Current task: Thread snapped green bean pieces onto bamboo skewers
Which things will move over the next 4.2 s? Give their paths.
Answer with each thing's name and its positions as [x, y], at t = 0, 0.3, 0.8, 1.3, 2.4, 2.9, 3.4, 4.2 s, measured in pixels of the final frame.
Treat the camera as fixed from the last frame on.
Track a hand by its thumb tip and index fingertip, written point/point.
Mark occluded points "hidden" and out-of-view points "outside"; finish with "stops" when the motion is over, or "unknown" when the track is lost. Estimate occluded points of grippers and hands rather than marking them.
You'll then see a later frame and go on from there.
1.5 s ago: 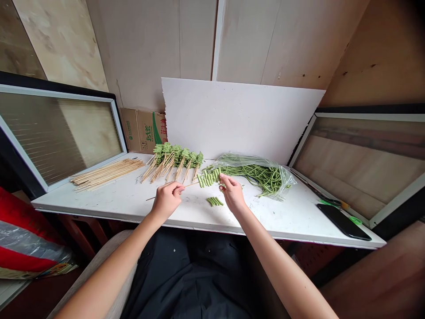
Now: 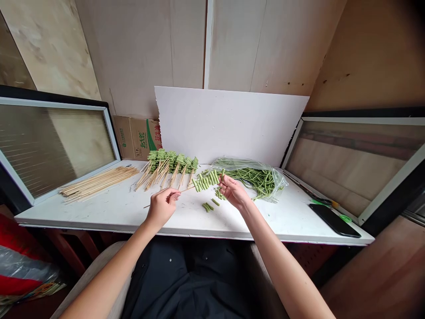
left hand: [175, 193]/[179, 195] [175, 194]/[179, 196] [175, 194]/[179, 196] [173, 195]/[179, 197] [169, 194]/[176, 196] [172, 193]/[177, 195] [180, 196]/[181, 199] [164, 200]/[170, 202]
right hand: [224, 177]/[221, 177] [221, 177]/[219, 178] [221, 178]/[218, 178] [221, 178]/[221, 179] [216, 179]/[215, 180] [228, 170]/[220, 173] [214, 181]/[212, 185] [225, 177]/[221, 176]

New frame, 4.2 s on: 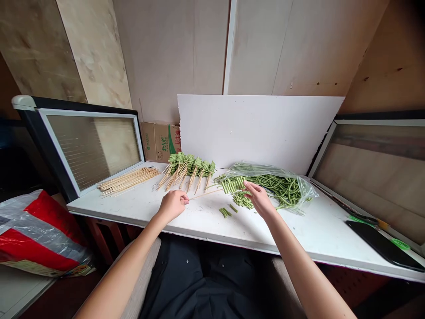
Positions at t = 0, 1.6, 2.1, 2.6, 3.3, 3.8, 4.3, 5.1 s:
bamboo skewer full of green bean pieces: [216, 191] hidden [167, 167] stops
right hand: [244, 183]/[240, 182] [234, 190]/[229, 191] [233, 191]/[229, 192] [229, 193]/[227, 198] [230, 195]/[229, 200] [230, 198]/[229, 200] [230, 195]/[228, 199] [229, 195]/[227, 197]

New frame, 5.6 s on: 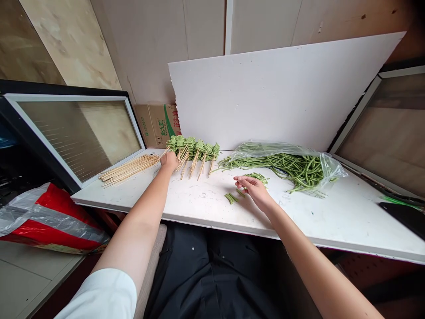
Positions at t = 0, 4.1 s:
left hand: [179, 163]/[175, 161] [100, 182]/[101, 180]
right hand: [238, 178]/[236, 184] [254, 182]/[253, 185]

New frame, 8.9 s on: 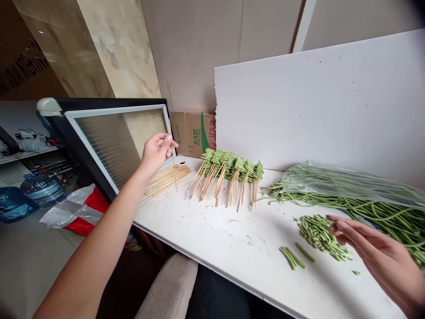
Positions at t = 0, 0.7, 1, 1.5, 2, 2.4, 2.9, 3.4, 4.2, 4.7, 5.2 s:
thin bamboo skewer: [174, 164] [220, 206] [232, 199] [221, 201] [252, 220] [268, 228] [262, 227] [260, 228] [263, 230] [266, 231] [267, 234]
snapped green bean piece: [305, 252] [305, 252] [305, 252] [300, 251] [359, 242] [386, 244] [385, 253] [374, 249] [370, 247] [379, 250] [370, 250]
left hand: [171, 135]/[171, 140] [225, 208]/[224, 210] [224, 219]/[225, 226] [216, 217]/[219, 218] [220, 226]/[225, 223] [226, 235]/[235, 232] [222, 233]/[232, 229] [220, 233]/[233, 230] [208, 236]/[230, 232] [210, 239]/[233, 235] [210, 240]/[233, 238]
right hand: [338, 223]/[329, 227] [351, 234]/[328, 221] [328, 239]/[312, 233] [302, 251]/[302, 253] [373, 256]/[346, 239] [407, 260]/[369, 234] [402, 266]/[366, 245] [395, 263]/[358, 243] [390, 263]/[353, 244] [390, 265]/[359, 249] [380, 265]/[355, 250]

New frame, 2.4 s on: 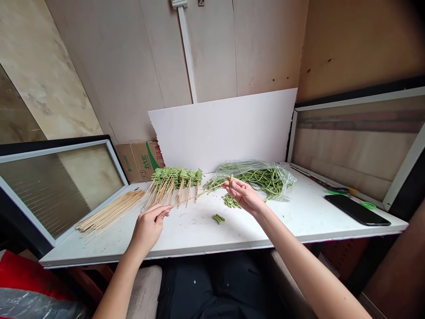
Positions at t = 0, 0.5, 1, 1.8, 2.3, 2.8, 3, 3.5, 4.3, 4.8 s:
thin bamboo skewer: [191, 197] [190, 199] [189, 200] [191, 200] [191, 199] [192, 201] [193, 202] [198, 202] [200, 203] [193, 201]
snapped green bean piece: [230, 180] [228, 183] [226, 183] [226, 183] [226, 182] [224, 184] [219, 189] [212, 193] [212, 194] [207, 191]
left hand: [166, 210]/[173, 208] [164, 211]/[172, 208] [163, 212]/[174, 208] [155, 219]/[171, 210] [156, 219]/[172, 210] [157, 220]/[173, 212] [160, 221]/[177, 213] [169, 220]/[183, 212] [174, 217]/[182, 217] [175, 213]/[180, 214]
right hand: [232, 181]/[228, 179] [229, 183]/[224, 183] [228, 184]/[224, 184] [227, 184]/[224, 186] [227, 185]/[223, 186] [224, 186]/[222, 187] [219, 191]/[217, 194] [213, 197]/[211, 200] [212, 197]/[213, 200] [216, 198]/[213, 198]

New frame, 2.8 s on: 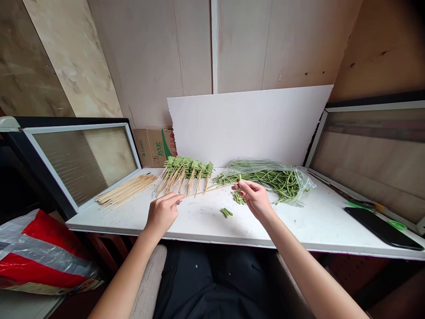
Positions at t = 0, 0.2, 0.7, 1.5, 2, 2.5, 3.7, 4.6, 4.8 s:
snapped green bean piece: [239, 179] [234, 183] [226, 186] [226, 188] [220, 185] [217, 186] [219, 187] [217, 189] [217, 190]
snapped green bean piece: [228, 212] [228, 212] [228, 212] [228, 212] [228, 212] [227, 213] [242, 179] [241, 182] [241, 184]
left hand: [169, 204]/[185, 199] [173, 206]/[189, 200] [180, 206]/[194, 201] [185, 204]/[193, 205] [187, 200]/[191, 202] [186, 200]/[189, 201] [187, 202]/[190, 204] [182, 203]/[187, 206] [182, 204]/[188, 207]
right hand: [239, 181]/[236, 182] [233, 186]/[231, 188] [227, 190]/[224, 193] [226, 190]/[226, 193] [228, 192]/[225, 192] [232, 213]/[229, 215] [244, 181]/[240, 181] [244, 180]/[246, 191] [242, 181]/[246, 193]

